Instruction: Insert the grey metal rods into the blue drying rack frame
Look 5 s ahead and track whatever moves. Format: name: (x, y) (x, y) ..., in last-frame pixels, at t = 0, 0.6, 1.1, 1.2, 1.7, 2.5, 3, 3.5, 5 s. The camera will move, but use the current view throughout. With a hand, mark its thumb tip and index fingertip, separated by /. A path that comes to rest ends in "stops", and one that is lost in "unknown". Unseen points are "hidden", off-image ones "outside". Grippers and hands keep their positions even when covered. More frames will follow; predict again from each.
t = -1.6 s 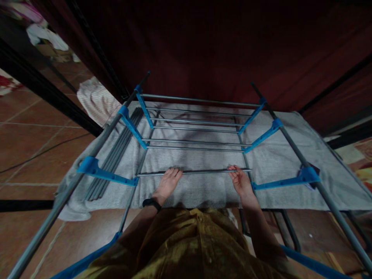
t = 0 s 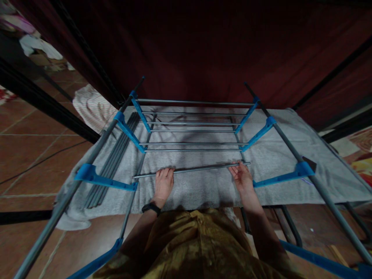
grey metal rod: (192, 169) (197, 165) (203, 164) (204, 163) (203, 164) (202, 168) stops
left hand: (171, 176)/(175, 170) (154, 172)/(155, 168) (151, 171)/(148, 167) (152, 171)/(146, 168) (150, 171)/(143, 169) (150, 172)/(144, 171) (149, 173)/(144, 172) stops
right hand: (240, 162)/(239, 164) (249, 158)/(249, 160) (256, 155)/(256, 157) (256, 156)/(256, 157) (255, 159)/(256, 160) (253, 162)/(254, 162) (252, 163)/(253, 163) (253, 164)/(254, 164) (252, 166)/(254, 164)

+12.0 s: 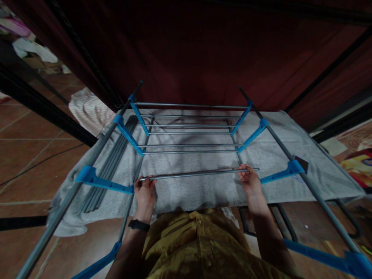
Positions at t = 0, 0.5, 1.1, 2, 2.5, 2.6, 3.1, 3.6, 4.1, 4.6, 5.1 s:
grey metal rod: (199, 173) (199, 173) (195, 173) (189, 171) (183, 171) (184, 171) (185, 171) (193, 167) (199, 165) (204, 163) (204, 162)
left hand: (150, 178)/(144, 178) (150, 178)/(145, 178) (154, 176)/(152, 176) (159, 175)/(157, 175) (155, 174)/(153, 175) (156, 175)/(154, 175) (157, 175)/(157, 176) (157, 175)/(158, 177) (155, 177)/(155, 176) (154, 179)/(153, 179) (152, 181)/(152, 181)
right hand: (245, 167)/(247, 166) (244, 168)/(247, 167) (242, 168)/(245, 168) (240, 166)/(240, 165) (243, 164)/(244, 164) (244, 163)/(244, 163) (244, 160)/(244, 160) (240, 156)/(240, 156) (243, 152)/(242, 151) (243, 149)/(244, 149) (243, 146)/(245, 149)

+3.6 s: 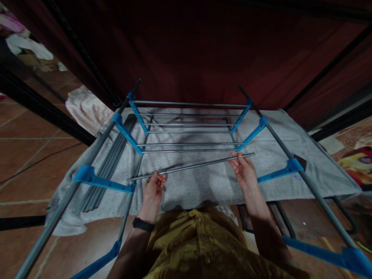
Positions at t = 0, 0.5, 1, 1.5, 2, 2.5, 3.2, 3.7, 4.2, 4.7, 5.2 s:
grey metal rod: (192, 166) (198, 163) (204, 162) (204, 161) (201, 164) (201, 164) (199, 163) (199, 162) (199, 161) (197, 160) (189, 153)
left hand: (157, 174)/(158, 176) (154, 175)/(155, 175) (154, 178)/(152, 178) (152, 180)/(152, 180) (152, 186)/(151, 185) (149, 190)/(148, 188) (148, 189)/(149, 187) (149, 189)/(150, 185) (150, 187)/(150, 184) (146, 183)/(147, 180) (135, 168)/(138, 166)
right hand: (239, 155)/(240, 155) (242, 150)/(242, 150) (242, 148)/(243, 148) (242, 144)/(245, 148) (239, 146)/(240, 145) (236, 144)/(239, 146) (234, 143)/(238, 145) (234, 143)/(236, 141) (234, 142)/(236, 140) (234, 141)/(237, 140) (233, 139)/(237, 140)

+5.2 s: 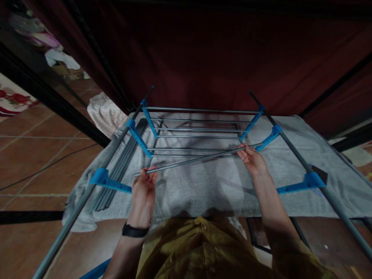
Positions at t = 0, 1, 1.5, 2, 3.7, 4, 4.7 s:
grey metal rod: (198, 160) (197, 140) (198, 138) (197, 137) hidden (198, 138) (198, 136)
left hand: (144, 171)/(147, 170) (138, 135)/(140, 135) (139, 130)/(141, 131) (139, 128)/(144, 129) unknown
right hand: (244, 146)/(248, 147) (245, 142)/(249, 145) (245, 142)/(249, 144) (245, 141)/(247, 141) (219, 146)/(217, 145) (185, 140)/(180, 132) (174, 137)/(168, 132)

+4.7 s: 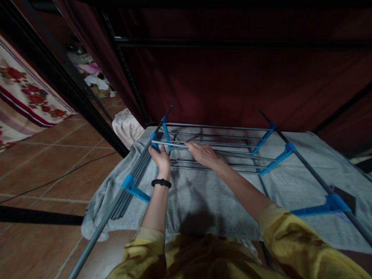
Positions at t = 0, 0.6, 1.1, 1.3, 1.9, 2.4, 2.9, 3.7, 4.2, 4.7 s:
left hand: (162, 146)/(155, 142) (160, 146)/(157, 142) (159, 146)/(156, 141) (158, 147)/(157, 142) (162, 154)/(159, 150) (163, 155)/(161, 151) (163, 158)/(161, 153) (173, 155)/(169, 147) (165, 115)/(159, 110) (166, 116)/(164, 120)
right hand: (190, 151)/(184, 146) (188, 151)/(184, 146) (188, 152)/(184, 147) (189, 154)/(185, 150) (190, 156)/(186, 153) (190, 158)/(186, 154) (190, 158)/(186, 153) (260, 180)/(253, 172) (264, 128)/(256, 123) (213, 126)/(210, 121)

